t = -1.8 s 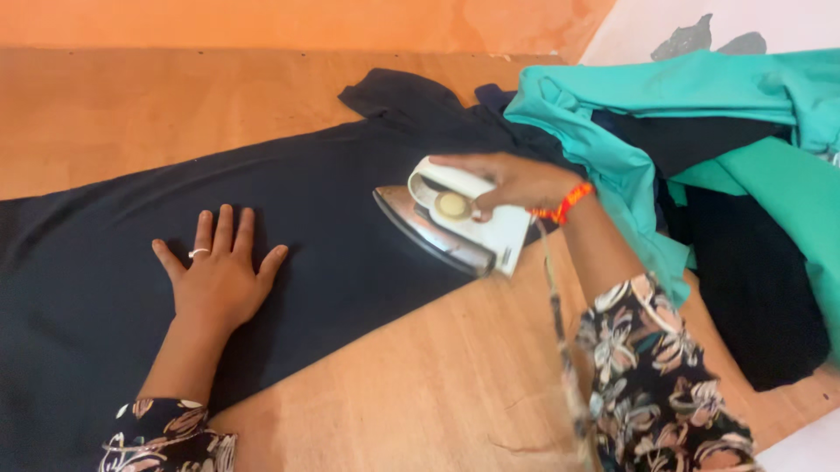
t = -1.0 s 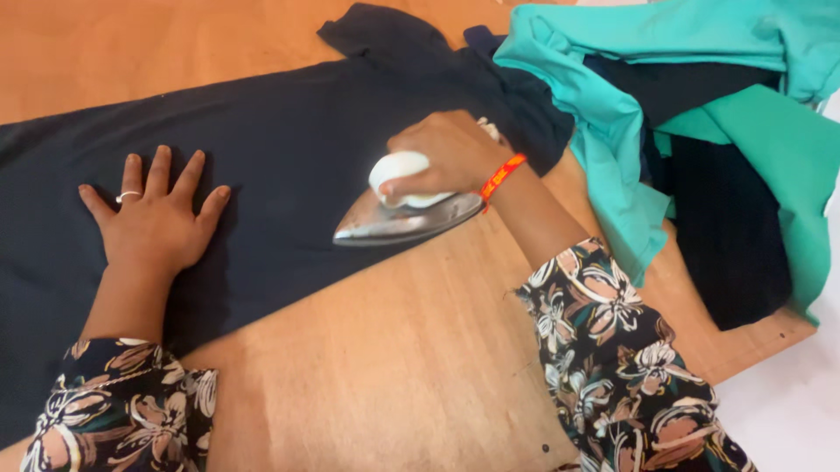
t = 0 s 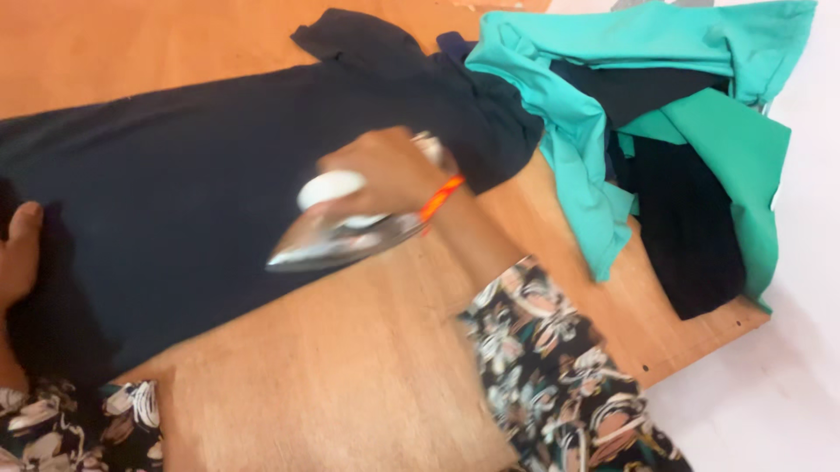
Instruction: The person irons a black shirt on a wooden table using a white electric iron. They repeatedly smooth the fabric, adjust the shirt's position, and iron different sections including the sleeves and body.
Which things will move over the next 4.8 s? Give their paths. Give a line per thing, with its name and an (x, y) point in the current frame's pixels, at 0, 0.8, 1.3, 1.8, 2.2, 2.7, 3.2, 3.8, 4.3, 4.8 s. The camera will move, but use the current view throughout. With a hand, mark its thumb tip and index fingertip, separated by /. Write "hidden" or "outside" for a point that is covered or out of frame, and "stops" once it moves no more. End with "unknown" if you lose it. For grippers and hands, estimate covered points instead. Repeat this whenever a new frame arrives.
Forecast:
white electric iron: (354, 223) (237, 244) (368, 128) (348, 106) (359, 156) (342, 113) (358, 168) (359, 107) (374, 144) (324, 114)
black shirt: (217, 197) (217, 197) (217, 197) (217, 197) (217, 197) (217, 197) (222, 193) (200, 200) (205, 194) (205, 194)
left hand: (38, 206)/(15, 206) (15, 188)/(15, 176) (29, 199)/(8, 183) (49, 204)/(10, 173) (203, 177)/(134, 147) (268, 138)/(219, 102) (253, 160)/(202, 124) (207, 179)/(147, 142) (202, 174)/(161, 141) (313, 243)/(308, 186)
right hand: (316, 217)/(335, 190) (161, 244)/(201, 202) (324, 72)/(370, 81) (313, 60)/(354, 66) (331, 106)/(367, 107) (317, 62)/(349, 77) (328, 121)/(362, 119) (339, 60)/(372, 63) (343, 111)/(375, 106) (290, 110)/(319, 91)

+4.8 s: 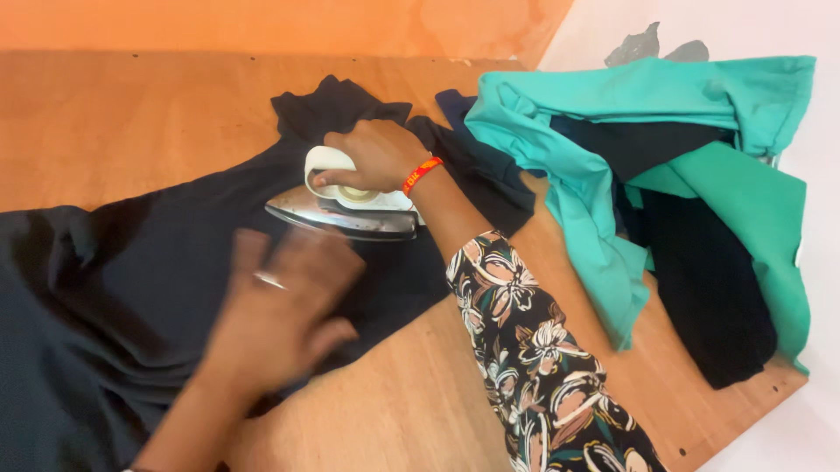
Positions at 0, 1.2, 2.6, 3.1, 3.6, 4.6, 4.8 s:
white electric iron: (352, 197) (331, 182) (284, 200) (284, 200) (284, 200) (221, 225) (225, 228)
black shirt: (230, 275) (230, 275) (279, 278) (284, 283) (281, 290) (177, 325) (222, 323)
left hand: (340, 325)/(334, 264) (247, 217)/(214, 184) (206, 232)/(166, 192) (201, 252)/(144, 223) unknown
right hand: (314, 186)/(341, 163) (297, 142)/(334, 138) (430, 160)/(433, 148) (473, 159)/(484, 160) (469, 162)/(483, 135) (196, 210)/(223, 169) (228, 218)/(223, 179)

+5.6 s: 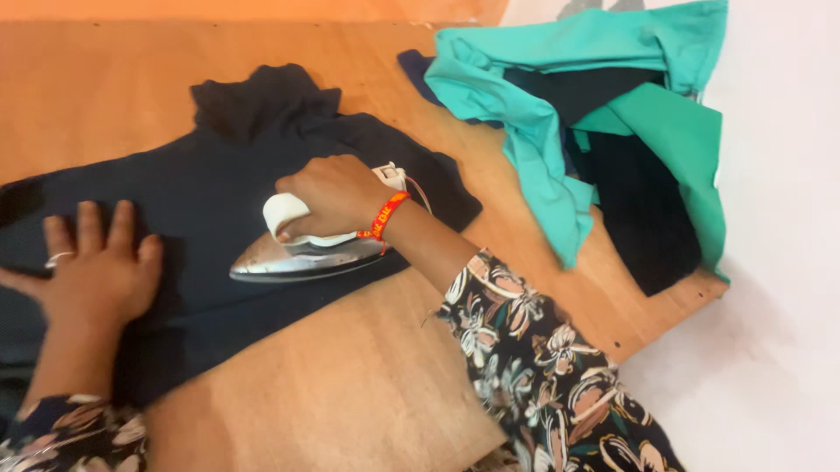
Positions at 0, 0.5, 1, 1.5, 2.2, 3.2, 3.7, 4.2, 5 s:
white electric iron: (319, 233) (317, 229) (285, 202) (302, 213) (302, 213) (317, 200) (251, 166) (367, 209) (376, 243)
left hand: (149, 240)/(121, 204) (138, 254)/(105, 219) unknown
right hand: (285, 239)/(299, 209) (273, 235)/(283, 202) (233, 183)/(249, 150) (345, 124)/(335, 84) (433, 191)/(436, 174) (259, 172)/(276, 162) (175, 124)/(198, 117) (334, 213)/(336, 195) (320, 247)/(328, 227)

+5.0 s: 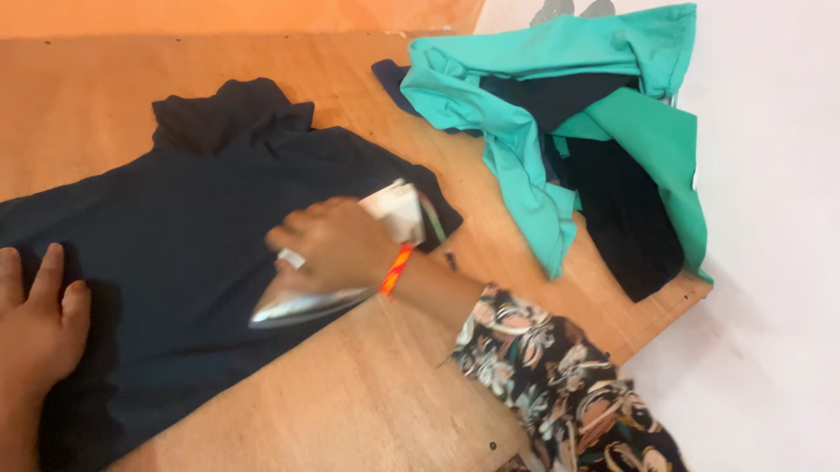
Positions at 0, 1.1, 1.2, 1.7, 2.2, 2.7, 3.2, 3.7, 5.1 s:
white electric iron: (339, 262) (242, 226) (240, 215) (329, 231) (329, 229) (326, 228) (299, 179) (325, 207) (238, 251)
black shirt: (164, 282) (164, 282) (164, 282) (164, 243) (205, 219) (217, 226) (195, 219) (146, 227) (148, 279)
left hand: (77, 286)/(51, 260) (89, 284)/(42, 250) (79, 258)/(42, 243) (227, 115)/(175, 85) (211, 68)/(187, 24) (236, 112)/(240, 100) (224, 127)/(205, 90) (231, 171)/(202, 122) (125, 253)/(116, 223)
right hand: (279, 268)/(287, 247) (194, 171)/(207, 157) (190, 169)/(207, 153) (291, 171)/(307, 161) (291, 173)/(296, 154) (286, 172)/(289, 150) (262, 116)/(264, 106) (292, 142)/(297, 132) (210, 149)/(223, 131)

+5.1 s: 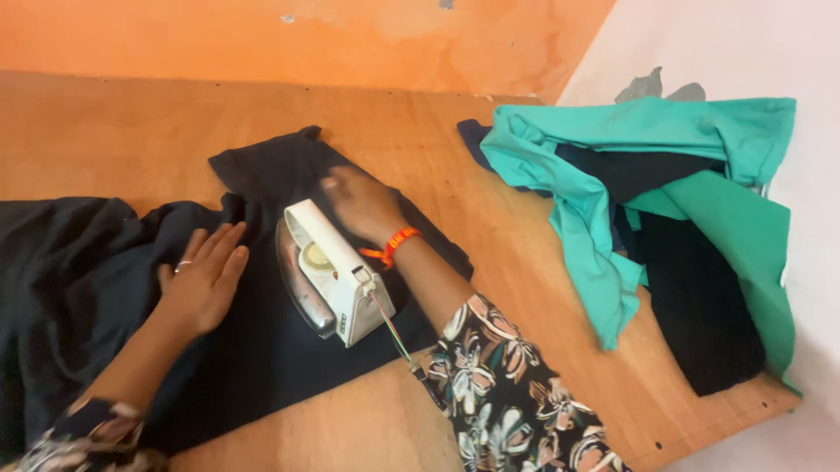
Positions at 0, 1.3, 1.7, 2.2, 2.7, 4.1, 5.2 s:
white electric iron: (328, 273) (400, 288) (405, 273) (447, 277) (446, 263) (402, 246) (343, 282)
black shirt: (217, 308) (217, 308) (217, 308) (217, 308) (238, 299) (203, 245) (227, 248)
left hand: (242, 260)/(239, 234) (432, 269)/(415, 208) (431, 246)/(421, 188) (466, 228)/(434, 183) (268, 275)/(210, 226) (338, 442)/(365, 377) (224, 215)/(214, 212)
right hand: (325, 181)/(336, 167) (444, 240)/(432, 218) (455, 236)/(445, 216) (472, 210)/(466, 202) (443, 234)/(461, 181) (398, 219)/(408, 160) (367, 245)/(371, 232)

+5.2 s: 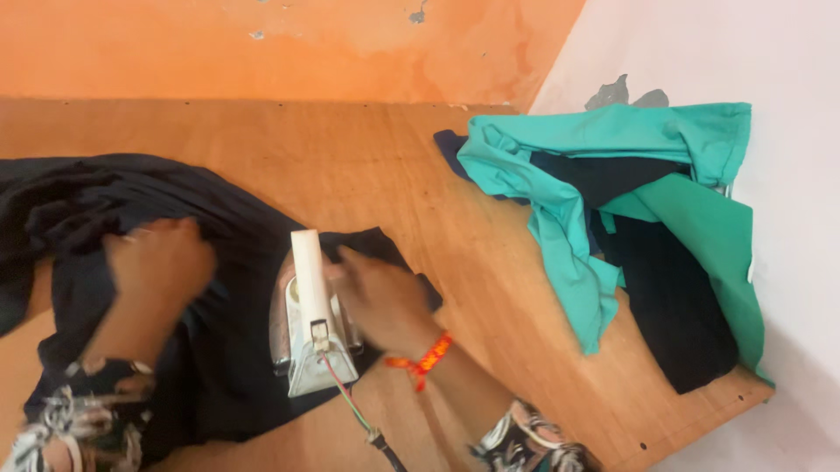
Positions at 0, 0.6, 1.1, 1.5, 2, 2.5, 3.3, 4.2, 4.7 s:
white electric iron: (312, 315) (365, 302) (363, 271) (398, 243) (436, 220) (389, 261) (385, 246) (395, 298) (365, 275)
black shirt: (190, 288) (159, 300) stops
left hand: (189, 248)/(179, 245) (262, 320)/(238, 279) (265, 322)/(234, 279) (271, 325)/(270, 275) (448, 333)/(436, 288) (371, 377)/(363, 316) (375, 369)/(339, 305) (349, 348)/(326, 300) (339, 352)/(314, 300)
right hand: (334, 276)/(340, 260) (378, 290)/(352, 232) (375, 263)/(349, 204) (400, 223)/(397, 173) (451, 207)/(445, 145) (398, 245)/(385, 196) (391, 224)/(386, 177) (387, 277)/(397, 222) (355, 254)/(366, 209)

